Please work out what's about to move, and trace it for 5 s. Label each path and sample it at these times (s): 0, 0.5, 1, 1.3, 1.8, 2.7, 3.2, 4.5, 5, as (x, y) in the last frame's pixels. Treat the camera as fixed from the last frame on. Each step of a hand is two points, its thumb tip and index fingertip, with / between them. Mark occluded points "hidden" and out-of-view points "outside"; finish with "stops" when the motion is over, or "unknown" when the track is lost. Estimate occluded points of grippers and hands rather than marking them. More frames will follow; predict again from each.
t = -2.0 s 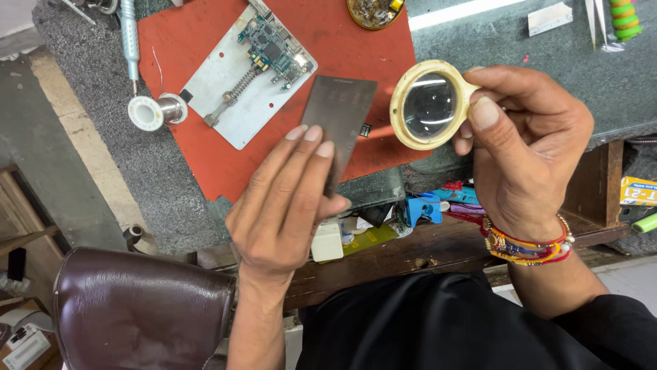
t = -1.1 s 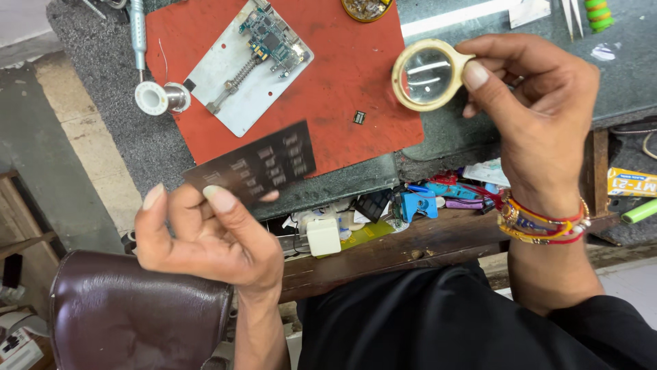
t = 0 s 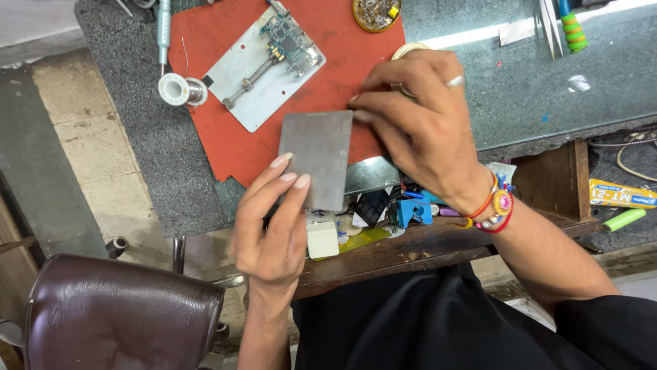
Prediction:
cream-framed magnifying glass: (413, 68) (410, 60) (420, 58) (435, 54) (436, 57) (383, 90) (375, 96) (366, 98) (365, 99)
metal reballing stencil: (315, 160) (339, 116) (338, 117) (323, 116) (295, 80) (343, 120) (331, 119) (339, 123) (337, 111)
left hand: (295, 184)/(304, 175) (334, 152)/(341, 132) (331, 150)/(336, 135) (298, 138)/(296, 129) (280, 104)/(274, 105) (333, 149)/(341, 129) (330, 149)/(339, 121) (357, 161)/(355, 140) (353, 155)/(352, 137)
right hand: (362, 114)/(362, 102) (422, 90)/(435, 42) (439, 70)/(451, 39) (460, 54)/(464, 37) (461, 58)/(466, 44) (417, 80)/(411, 74) (413, 86)/(406, 73) (403, 93)/(397, 78) (401, 92)/(398, 78)

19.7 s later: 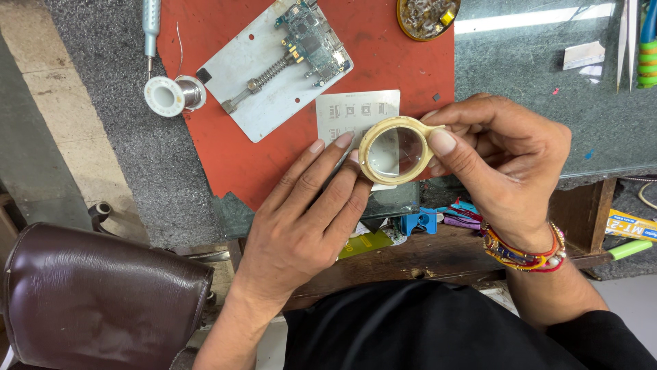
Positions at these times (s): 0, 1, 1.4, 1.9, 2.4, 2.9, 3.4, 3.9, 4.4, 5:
left hand: (357, 196)/(362, 178) (371, 207)/(357, 181) (366, 209)/(363, 166) (355, 209)/(362, 167) (363, 220)/(357, 171) (354, 247)/(356, 170) (359, 243)/(352, 170) (359, 234)/(358, 167) stops

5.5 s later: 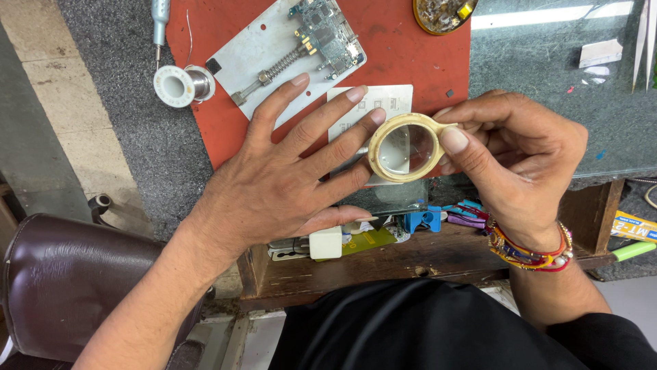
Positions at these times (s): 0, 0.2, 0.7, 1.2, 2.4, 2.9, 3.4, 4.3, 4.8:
left hand: (367, 225)/(366, 165) (368, 225)/(365, 165) (366, 225)/(369, 163) (367, 224)/(368, 162) (369, 221)/(367, 159) (368, 219)/(367, 156) (368, 221)/(363, 159) (364, 225)/(386, 153) (365, 229)/(391, 156)

